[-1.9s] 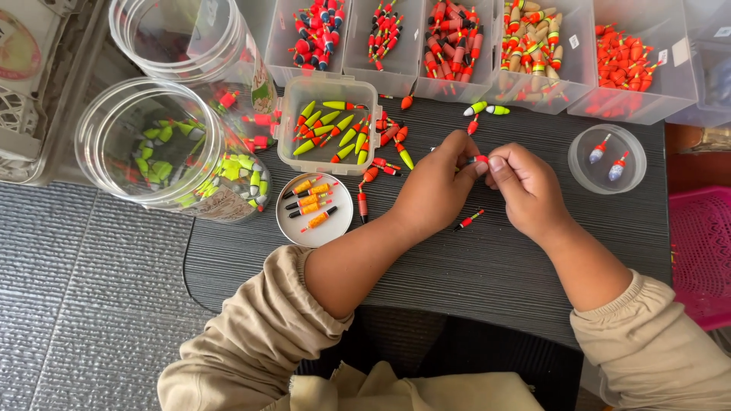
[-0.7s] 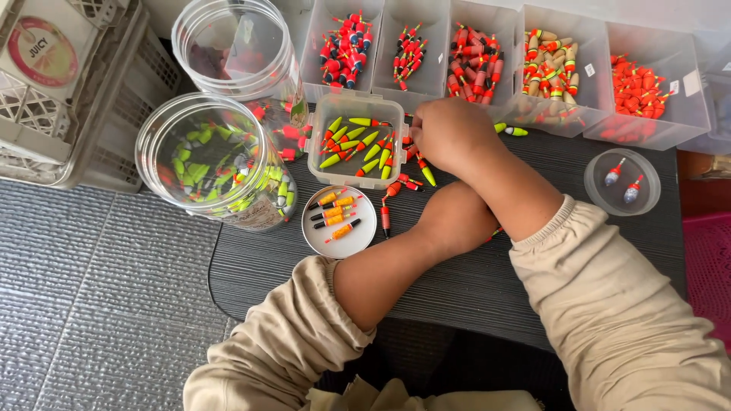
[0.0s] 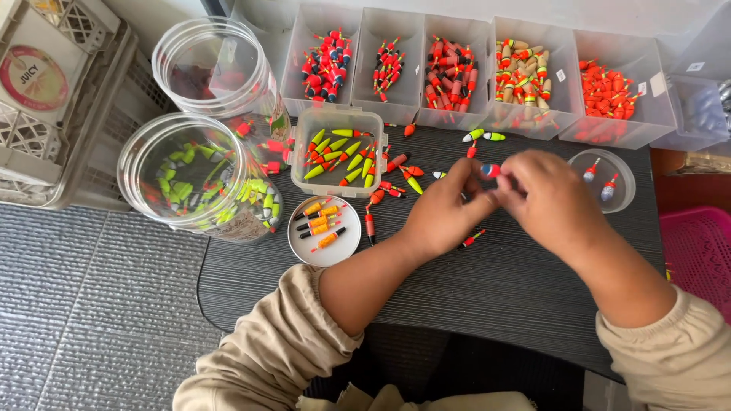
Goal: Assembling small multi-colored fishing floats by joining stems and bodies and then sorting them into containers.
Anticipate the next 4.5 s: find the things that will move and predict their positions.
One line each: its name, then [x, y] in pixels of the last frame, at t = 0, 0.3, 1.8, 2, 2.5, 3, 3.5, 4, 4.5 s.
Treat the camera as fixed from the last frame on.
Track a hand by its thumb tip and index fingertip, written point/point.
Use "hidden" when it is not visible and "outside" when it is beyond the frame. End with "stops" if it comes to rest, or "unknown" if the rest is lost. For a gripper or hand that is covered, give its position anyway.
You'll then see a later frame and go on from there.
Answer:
red and navy float: [490, 171] [483, 199] [489, 185] [487, 185] [492, 158] hidden hidden hidden hidden
salmon and red cylindrical float: [396, 162] [396, 162] [396, 162] [396, 162] [396, 162] [396, 162] [394, 170] [488, 177] [495, 187]
left hand: [498, 197]/[485, 179] [480, 184]/[478, 197] [483, 191]/[483, 188] [478, 181]/[484, 188] [486, 189]/[474, 181] [488, 214]/[480, 210] [486, 223]/[480, 221] [470, 169]/[478, 191] [477, 183]/[481, 194]
right hand: [500, 176]/[508, 176] [489, 200]/[491, 196] [499, 185]/[491, 194] [496, 185]/[489, 193] [505, 161]/[501, 162] [388, 83]/[387, 89] [404, 170]/[408, 163] [492, 186]/[494, 171] [497, 187]/[496, 172]

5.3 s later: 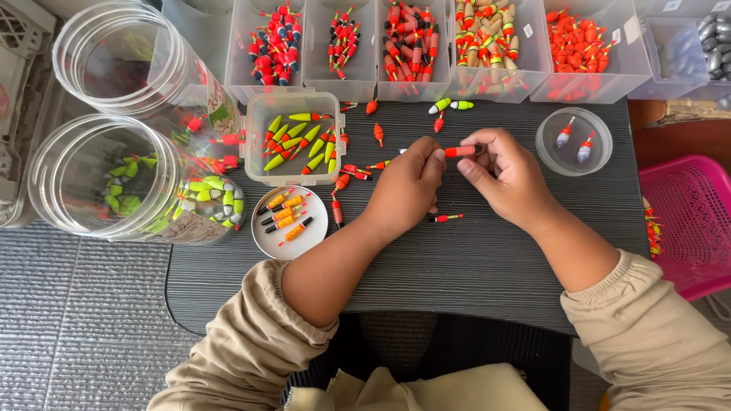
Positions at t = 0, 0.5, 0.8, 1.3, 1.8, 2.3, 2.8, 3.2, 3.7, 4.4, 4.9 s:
salmon and red cylindrical float: [461, 151] [459, 151] [452, 154] [425, 33] hidden hidden hidden hidden hidden hidden hidden
thin red, black and green float: [445, 218] [445, 218] [445, 218] [445, 218] [445, 218] [439, 237] [433, 235] [428, 233] [422, 230] stops
handful of mixed colorful floats: hidden hidden hidden hidden hidden hidden hidden [678, 244] [722, 139] [400, 152] [405, 137]
left hand: [435, 153]/[445, 167] [435, 151]/[445, 167] [434, 153]/[442, 168] [425, 141]/[419, 129] [437, 151]/[430, 135] [450, 160]/[453, 152] [484, 228]/[496, 224] [477, 219]/[488, 216] [443, 175]/[454, 171] [482, 287]/[500, 254] [474, 219]/[481, 211]
right hand: [463, 161]/[464, 141] [468, 150]/[464, 146] [469, 142]/[465, 161] outside/[451, 13] [649, 227]/[655, 203] [593, 228]/[596, 207] [614, 224]/[619, 226] [674, 226]/[680, 226] [715, 128]/[703, 97] [383, 157]/[386, 109] [447, 123]/[416, 75]

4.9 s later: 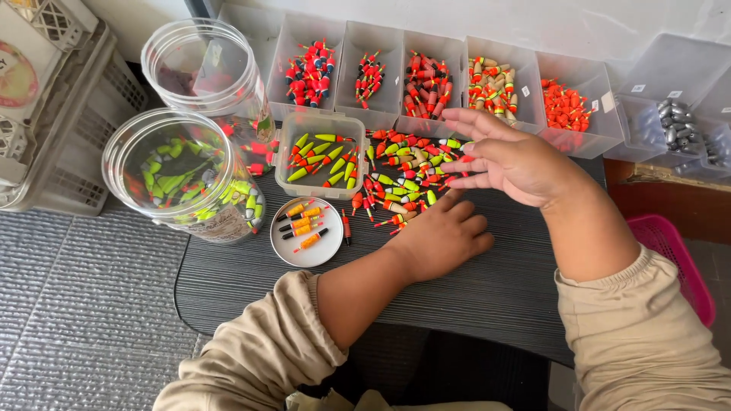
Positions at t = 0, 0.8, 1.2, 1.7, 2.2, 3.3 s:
left hand: [476, 245]/[484, 238] [433, 163]/[444, 152] [445, 170]/[455, 162] [464, 195]/[459, 196] [474, 189]/[472, 183] [476, 195]/[471, 190]
right hand: [469, 154]/[444, 112] [467, 172]/[464, 157] [470, 173]/[464, 163] [473, 201]/[476, 185] [481, 197]/[475, 202] [484, 195]/[478, 207]

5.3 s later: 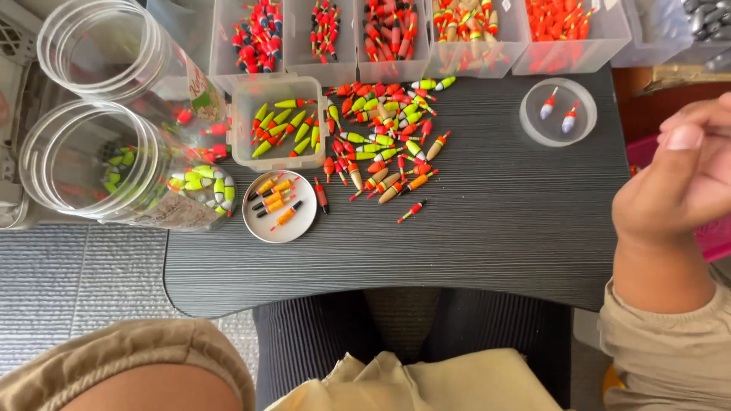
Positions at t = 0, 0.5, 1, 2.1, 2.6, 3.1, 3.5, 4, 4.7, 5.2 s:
orange float with black tip: [418, 182] [418, 182] [418, 182] [418, 182] [437, 168] [455, 155] [452, 156] [452, 148] [451, 149] [288, 213]
right hand: [691, 130]/[711, 102] [717, 139]/outside [714, 133]/outside [443, 178]/[439, 165] [464, 168]/[457, 158] [467, 153]/[459, 162] [467, 149]/[459, 164] [473, 142]/[464, 159] [469, 145]/[460, 160] [457, 156]/[448, 136]

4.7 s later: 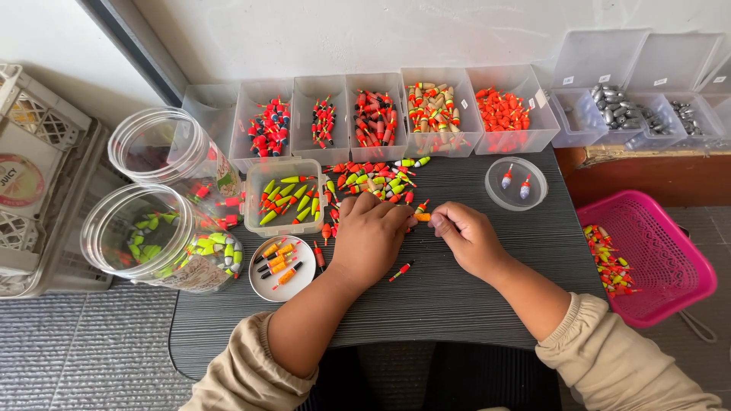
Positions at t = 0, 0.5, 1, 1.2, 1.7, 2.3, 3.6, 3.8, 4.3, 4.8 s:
orange float with black tip: [423, 217] [285, 274] [297, 286] stops
tan float with red and yellow tip: [421, 208] [420, 217] [421, 213] [433, 213] [432, 214] [436, 212] hidden hidden hidden hidden
tan float with red and yellow tip: [379, 247] [379, 247] hidden hidden hidden hidden hidden hidden [406, 202] [415, 203]
left hand: [413, 219]/[408, 214] [275, 278]/[266, 267] [408, 230]/[398, 214] [421, 218]/[415, 216] [425, 218]/[422, 213] [427, 217]/[428, 210] [371, 187]/[369, 165] [359, 182]/[355, 161] [397, 187]/[393, 205] [416, 202]/[408, 200]
right hand: [436, 213]/[431, 226] [429, 223]/[421, 207] [439, 215]/[426, 204] [452, 210]/[436, 200] [450, 210]/[437, 205] [454, 207]/[441, 200] [461, 134]/[461, 115] [392, 194]/[393, 185] [414, 205]/[409, 201] [429, 201]/[421, 213]

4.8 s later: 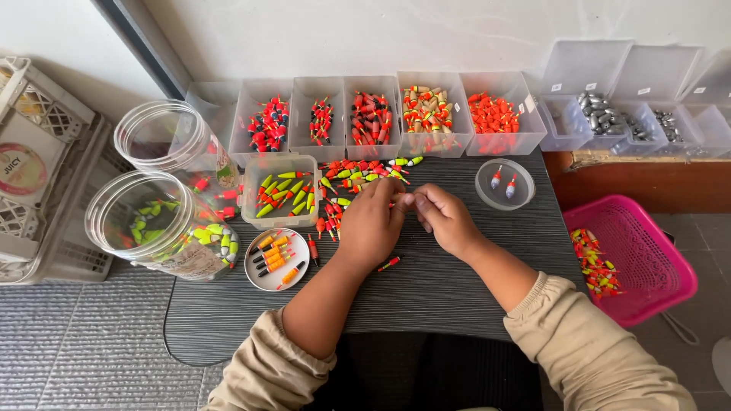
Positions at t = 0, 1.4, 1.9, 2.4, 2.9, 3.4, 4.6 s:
left hand: [406, 196]/[398, 195] [403, 194]/[405, 185] [401, 194]/[400, 184] [343, 178]/[334, 156] [342, 173]/[342, 156] [400, 192]/[397, 196] [398, 191]/[402, 198]
right hand: [419, 197]/[412, 208] [423, 191]/[415, 202] [420, 190]/[414, 199] [402, 166]/[396, 161] [367, 190]/[366, 182] [413, 201]/[409, 188] [420, 192]/[417, 187]

